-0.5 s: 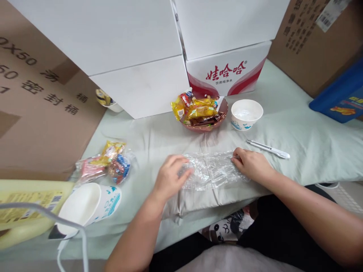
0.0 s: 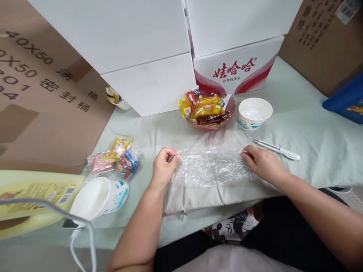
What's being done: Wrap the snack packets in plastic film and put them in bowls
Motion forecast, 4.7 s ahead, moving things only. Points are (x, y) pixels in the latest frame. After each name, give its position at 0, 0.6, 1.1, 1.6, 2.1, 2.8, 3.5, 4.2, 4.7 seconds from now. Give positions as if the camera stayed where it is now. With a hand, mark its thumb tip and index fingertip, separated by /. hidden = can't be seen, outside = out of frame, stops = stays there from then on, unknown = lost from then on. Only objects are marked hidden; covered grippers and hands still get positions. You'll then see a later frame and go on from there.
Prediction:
clear plastic film sheet: (211, 167) (209, 171) (210, 174) (217, 174) (212, 166) (207, 163) (214, 162) stops
left hand: (180, 155)/(174, 155) (179, 162)/(175, 152) (177, 166)/(180, 157) (206, 179)/(211, 167) (197, 169)/(196, 153) (174, 169)/(172, 169) (176, 174)/(179, 176) (183, 160)/(182, 159) (183, 158)/(182, 153)
right hand: (244, 154)/(244, 156) (242, 155)/(242, 156) (241, 155)/(243, 158) (243, 153)/(245, 155) (229, 180)/(222, 157) (232, 177)/(227, 152) (256, 175)/(253, 178) (252, 158)/(255, 160) (247, 154)/(249, 147)

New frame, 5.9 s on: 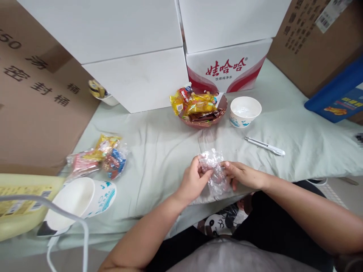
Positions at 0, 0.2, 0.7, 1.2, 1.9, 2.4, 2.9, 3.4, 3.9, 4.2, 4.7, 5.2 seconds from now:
clear plastic film sheet: (214, 173) (215, 171) (217, 169) (217, 175) (219, 175) (218, 165) (212, 169) hidden hidden hidden hidden hidden
clear plastic film sheet: (115, 162) (115, 162) (115, 162) (115, 162) (115, 162) (115, 162) (115, 162) (115, 162) (115, 162) (115, 162) (142, 148) (213, 161)
blue snack packet: (117, 162) (117, 162) (117, 162) (117, 162) (117, 162) (117, 162) (117, 162) (117, 162) (117, 162) (117, 162) (162, 163) (212, 165)
white utility knife: (266, 146) (266, 146) (266, 146) (266, 146) (266, 146) (266, 146) (266, 146) (266, 146) (266, 146) (254, 143) (243, 145) (232, 149)
left hand: (212, 172)/(207, 159) (213, 170)/(205, 152) (215, 176)/(219, 167) (212, 173)/(219, 164) (211, 176)/(220, 168) (203, 174)/(215, 159) (205, 174)/(213, 174) (210, 173)/(213, 175) (211, 176)/(214, 175) (197, 166)/(197, 156) (146, 153)/(147, 146) (196, 154)/(199, 149)
right hand: (222, 165)/(218, 176) (220, 179)/(215, 164) (223, 177)/(221, 155) (224, 198)/(221, 192) (226, 196)/(224, 194) (219, 157)/(220, 156) (217, 169)/(212, 166) (238, 110)/(239, 110) (258, 134)/(265, 132) (257, 144)/(256, 146) (246, 146)/(245, 146) (235, 152)/(229, 148)

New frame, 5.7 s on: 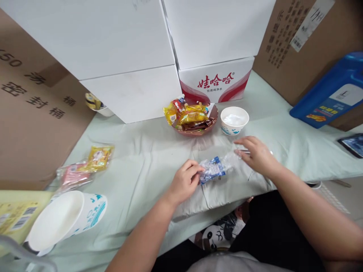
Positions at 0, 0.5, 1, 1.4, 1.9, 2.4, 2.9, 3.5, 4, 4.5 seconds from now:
clear plastic film sheet: (218, 166) (203, 158) (206, 162) (211, 175) (202, 182) (211, 176) (211, 173) (211, 170) (213, 171) (203, 163)
blue snack packet: (212, 169) (212, 166) (211, 166) (212, 166) (212, 168) (219, 137) (219, 112) (212, 110) stops
red-brown snack packet: hidden (206, 174) (205, 174) (211, 158) (211, 158) (211, 158) (211, 158) (211, 158) (203, 140) (196, 127)
left hand: (197, 174)/(205, 170) (166, 160)/(163, 158) (185, 166)/(191, 165) (193, 180)/(202, 175) (190, 185)/(194, 187) (193, 191)/(193, 190) (194, 189)/(194, 186) (196, 188)/(195, 183) (197, 187)/(197, 183) (195, 185)/(197, 182)
right hand: (238, 154)/(234, 145) (232, 149)/(231, 149) (224, 167)/(219, 162) (221, 205)/(215, 199) (217, 176)/(207, 161) (212, 144)/(210, 136) (215, 122)/(214, 111) (205, 122)/(211, 115) (206, 141)/(200, 137) (198, 134)/(192, 128)

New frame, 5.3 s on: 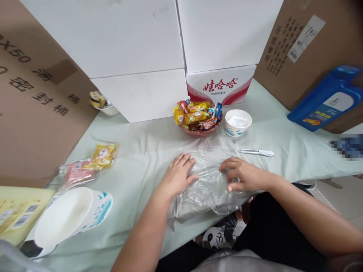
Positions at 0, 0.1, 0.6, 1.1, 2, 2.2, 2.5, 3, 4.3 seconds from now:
clear plastic film sheet: (208, 178) (210, 175) (215, 164) (211, 170) (211, 170) (212, 170) (221, 162) (209, 169) (211, 170)
left hand: (195, 173)/(195, 160) (191, 171)/(190, 159) (198, 189)/(198, 188) (185, 163)/(180, 162) (178, 164)/(181, 164) (192, 165)/(193, 161) (208, 189)/(207, 165) (199, 178)/(196, 158) (178, 160)/(176, 161)
right hand: (227, 189)/(229, 183) (231, 177)/(235, 175) (247, 196)/(235, 185) (237, 161)/(233, 155) (237, 151)/(236, 147) (235, 152)/(235, 147) (246, 146)/(248, 142) (222, 178)/(218, 156) (238, 145)/(236, 145)

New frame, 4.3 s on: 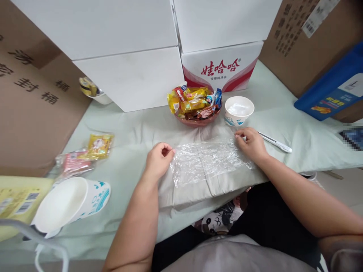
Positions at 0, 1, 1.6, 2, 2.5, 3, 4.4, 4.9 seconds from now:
clear plastic film sheet: (208, 161) (214, 154) (212, 155) (218, 153) (212, 154) (208, 157) (211, 159) (207, 165)
white utility knife: (274, 142) (274, 142) (266, 137) (275, 141) stops
left hand: (174, 151)/(171, 152) (183, 152)/(181, 151) (178, 150)/(179, 149) (193, 163)/(192, 157) (194, 174)/(194, 155) (183, 179)/(183, 180) (191, 158)/(190, 153) (228, 189)/(226, 168)
right hand: (237, 136)/(235, 136) (246, 133)/(243, 133) (253, 139)/(257, 139) (255, 164)/(254, 159) (230, 174)/(224, 149) (240, 173)/(238, 171) (234, 158)/(231, 153) (241, 175)/(237, 170)

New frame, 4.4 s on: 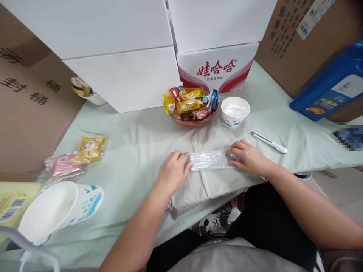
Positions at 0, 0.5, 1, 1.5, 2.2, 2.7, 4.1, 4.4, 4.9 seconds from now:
clear plastic film sheet: (208, 161) (203, 167) (213, 169) (212, 164) (213, 162) (211, 163) (214, 166) (216, 165) (217, 158)
left hand: (187, 160)/(186, 154) (224, 191)/(222, 169) (216, 174)/(217, 174) (213, 166)/(204, 151) (205, 172)/(210, 161) (206, 168)/(209, 166) (207, 171)/(212, 168) (212, 172)/(212, 165) (204, 168)/(207, 161)
right hand: (231, 160)/(228, 154) (238, 177)/(234, 172) (231, 179)/(223, 187) (221, 171)/(221, 174) (222, 167)/(224, 169) (219, 197)/(215, 182) (215, 158)/(218, 158) (220, 153)/(223, 152) (223, 155)/(217, 156)

